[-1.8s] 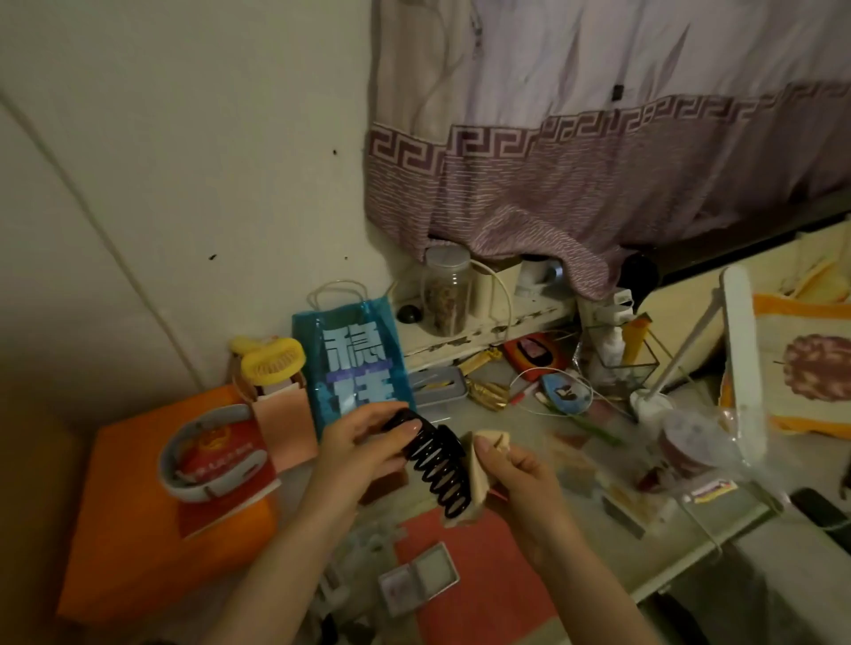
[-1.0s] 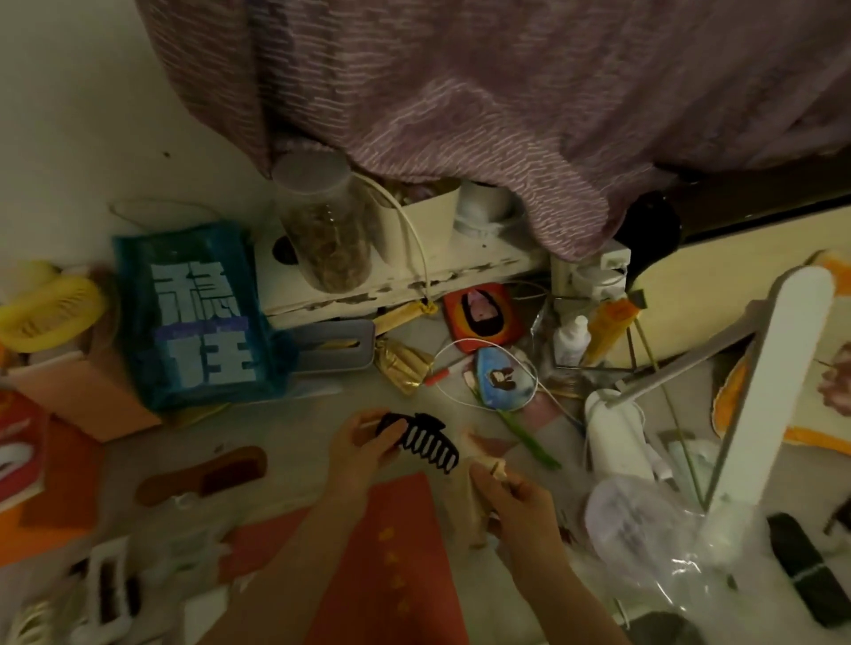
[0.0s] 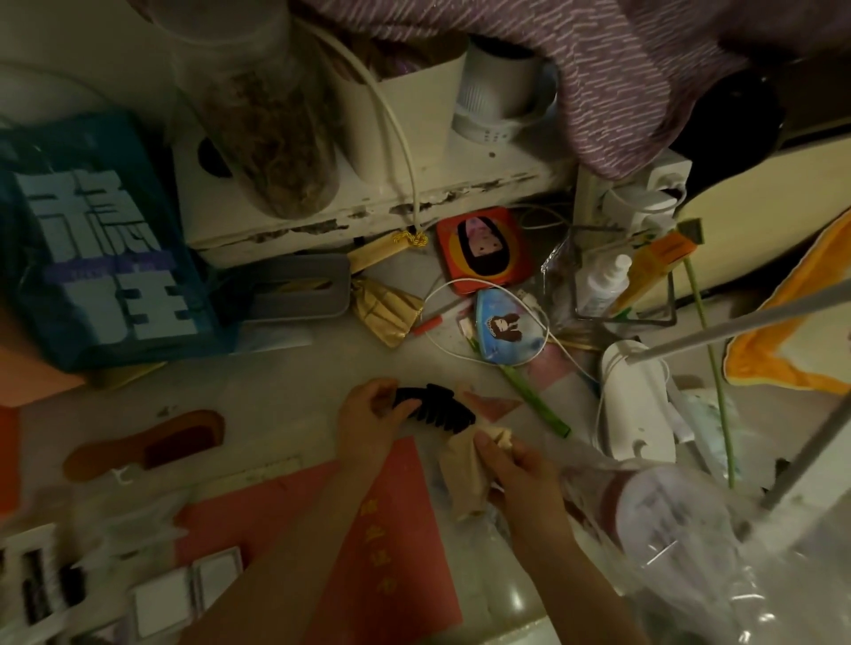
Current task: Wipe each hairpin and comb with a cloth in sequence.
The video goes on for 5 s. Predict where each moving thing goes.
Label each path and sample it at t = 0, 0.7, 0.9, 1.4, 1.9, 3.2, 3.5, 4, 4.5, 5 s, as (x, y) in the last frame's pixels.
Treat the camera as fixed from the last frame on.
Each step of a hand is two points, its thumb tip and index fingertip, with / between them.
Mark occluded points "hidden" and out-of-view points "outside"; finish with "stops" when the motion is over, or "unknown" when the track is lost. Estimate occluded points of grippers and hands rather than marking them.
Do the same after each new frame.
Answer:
beige cloth: (469, 469) (372, 525) (298, 561) outside outside outside outside outside hidden hidden
left hand: (413, 398)/(396, 381) (332, 512)/(347, 502) (254, 545)/(263, 550) outside outside outside outside outside unknown
right hand: (475, 438)/(464, 441) (379, 469)/(360, 492) (312, 501)/(296, 513) outside outside outside outside outside unknown

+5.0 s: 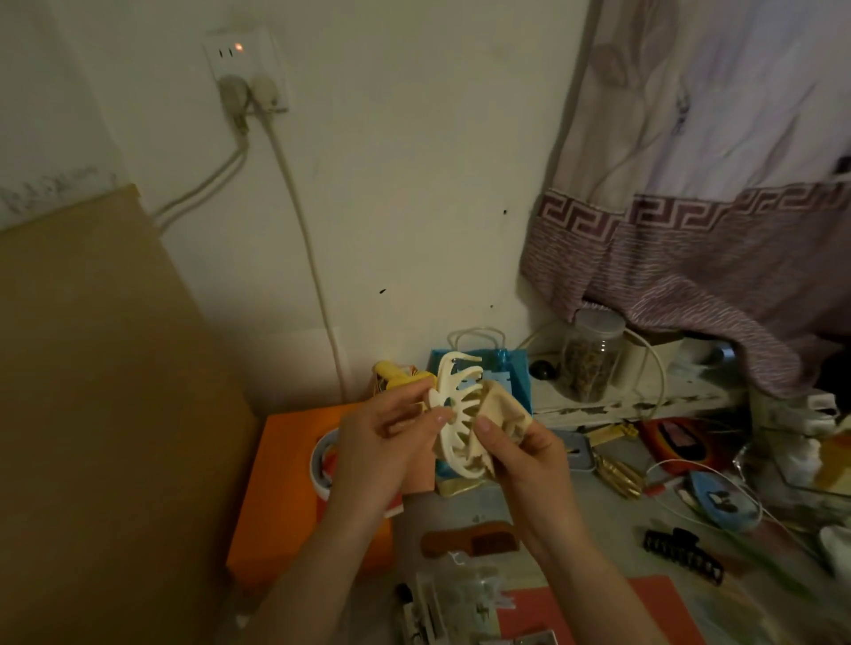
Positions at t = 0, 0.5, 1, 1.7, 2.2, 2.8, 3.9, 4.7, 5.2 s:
beige cloth: (496, 419) (516, 399) (544, 293) (543, 194) (526, 210) (515, 240) (517, 208) (525, 227) (517, 215)
cream curved claw hair clip: (459, 414) (473, 384) (486, 341) (455, 204) (472, 178) (457, 189) (434, 196) (446, 236) (441, 231)
left hand: (447, 408)/(438, 373) (456, 364)/(459, 330) (476, 327)/(478, 287) (425, 189)/(434, 139) (448, 170)/(444, 114) (458, 203)/(425, 116) (413, 186)/(396, 173) (439, 234)/(449, 195) (443, 227)/(440, 192)
right hand: (472, 415)/(468, 401) (497, 397)/(481, 380) (543, 287)/(515, 278) (563, 161)/(539, 150) (506, 204)/(480, 189) (501, 232)/(483, 207) (511, 193)/(483, 188) (498, 216)/(485, 217) (502, 205)/(482, 215)

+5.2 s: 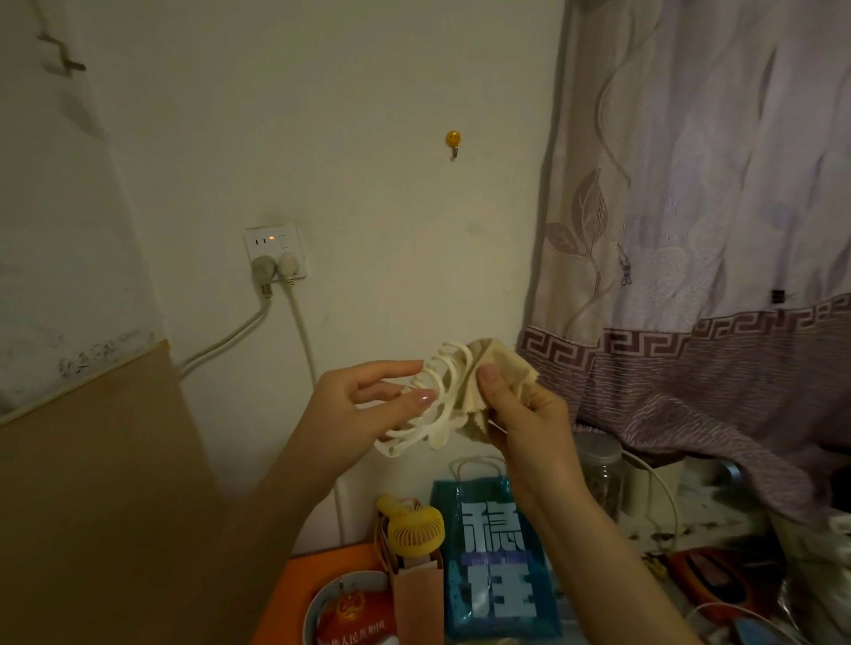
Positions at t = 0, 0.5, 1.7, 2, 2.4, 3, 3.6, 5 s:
beige cloth: (492, 380) (489, 390) (483, 422) (488, 435) (494, 444) (489, 438) (485, 446) (516, 455)
cream curved claw hair clip: (431, 399) (436, 424) (441, 416) (446, 418) (437, 411) (437, 421) (441, 430) (432, 445)
left hand: (432, 397)/(430, 363) (442, 419)/(435, 398) (459, 410)/(441, 384) (456, 410)/(443, 388) (443, 404)/(431, 382) (444, 418)/(432, 393) (449, 428)/(434, 400) (424, 406)/(423, 387)
right hand: (479, 375)/(464, 379) (464, 385)/(451, 379) (462, 412)/(468, 407) (465, 431)/(472, 417) (479, 439)/(474, 419) (506, 389)/(473, 399) (468, 433)/(467, 399) (505, 433)/(507, 408)

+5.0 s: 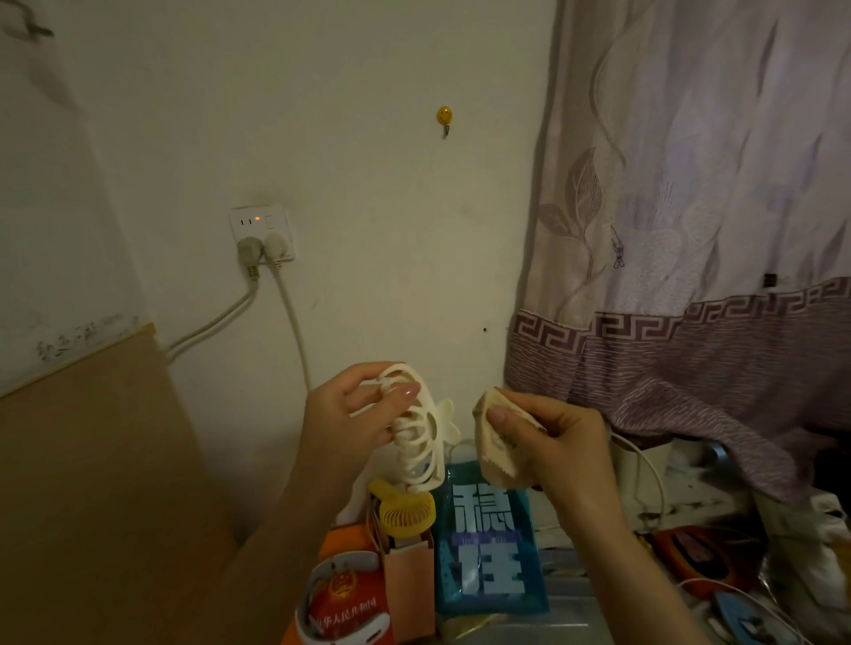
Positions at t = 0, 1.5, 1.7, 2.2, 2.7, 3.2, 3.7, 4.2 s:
beige cloth: (503, 436) (471, 463) (472, 450) (469, 452) (483, 460) (465, 468) (460, 474) (494, 459)
cream curved claw hair clip: (418, 427) (423, 436) (425, 423) (424, 423) (425, 431) (431, 427) (429, 435) (425, 451)
left hand: (411, 388)/(409, 369) (410, 400)/(412, 365) (430, 416)/(409, 366) (439, 427)/(414, 369) (436, 438)/(420, 377) (434, 433)/(427, 385) (423, 438)/(423, 402) (402, 432)/(417, 417)
right hand: (492, 415)/(494, 389) (452, 434)/(446, 421) (454, 422)/(452, 407) (452, 427)/(451, 407) (469, 434)/(465, 416) (450, 440)/(449, 421) (447, 447)/(442, 427) (491, 428)/(480, 418)

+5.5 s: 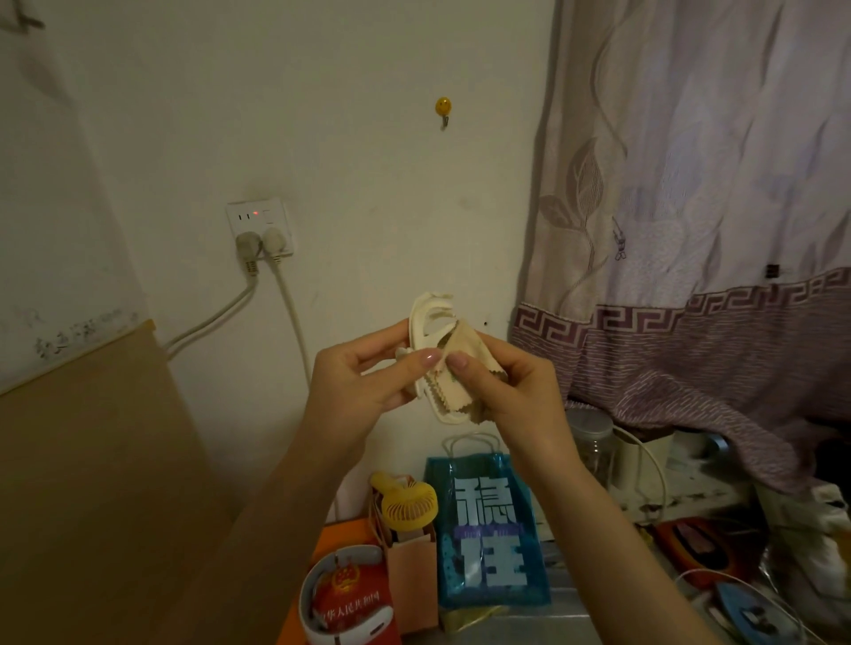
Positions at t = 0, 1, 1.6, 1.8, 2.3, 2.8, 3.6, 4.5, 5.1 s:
beige cloth: (461, 372) (455, 395) (481, 390) (495, 406) (495, 415) (566, 496) (781, 561) outside outside
cream curved claw hair clip: (431, 346) (415, 329) (452, 391) (455, 406) (454, 443) (514, 523) (722, 584) outside outside
left hand: (433, 360)/(428, 314) (416, 343)/(394, 301) (445, 392)/(447, 347) (440, 401)/(447, 361) (444, 431)/(453, 393) (500, 497)/(516, 470) (712, 566)/(709, 532) outside outside
right hand: (451, 352)/(446, 329) (466, 364)/(443, 352) (477, 360)/(455, 355) (482, 372)/(464, 374) (486, 390)/(466, 379) (554, 468)/(538, 467) (764, 534)/(757, 531) outside outside

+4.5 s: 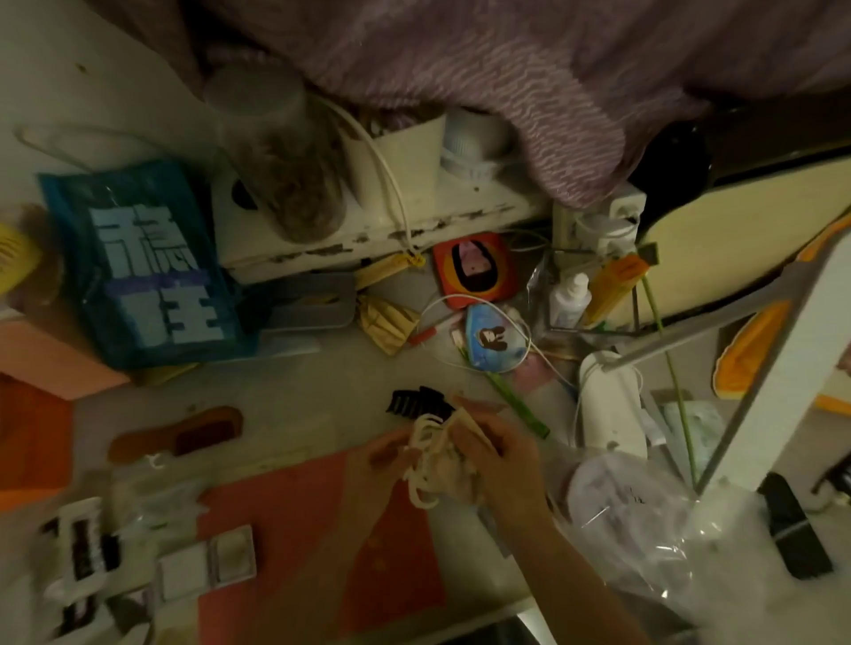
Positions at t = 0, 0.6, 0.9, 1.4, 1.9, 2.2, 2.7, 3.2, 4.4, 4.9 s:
beige cloth: (463, 456) (464, 471) (462, 476) (384, 515) (160, 591) (64, 634) (84, 643) (87, 632) outside hidden
cream rectangular hair clip: (82, 545) (82, 545) (82, 545) (82, 545) (82, 545) (82, 545) (83, 543) (82, 546) outside outside
left hand: (409, 453)/(412, 422) (414, 456)/(415, 433) (403, 452)/(399, 427) (271, 500)/(255, 468) (30, 591)/(10, 555) (10, 593)/outside (39, 561)/(39, 539) (22, 564)/(29, 552) outside unknown
right hand: (456, 424)/(450, 415) (460, 444)/(453, 441) (459, 446)/(455, 442) (374, 472)/(374, 501) (152, 555)/(145, 562) (70, 594)/(54, 608) (96, 605)/(81, 606) (98, 590)/(87, 595) outside unknown

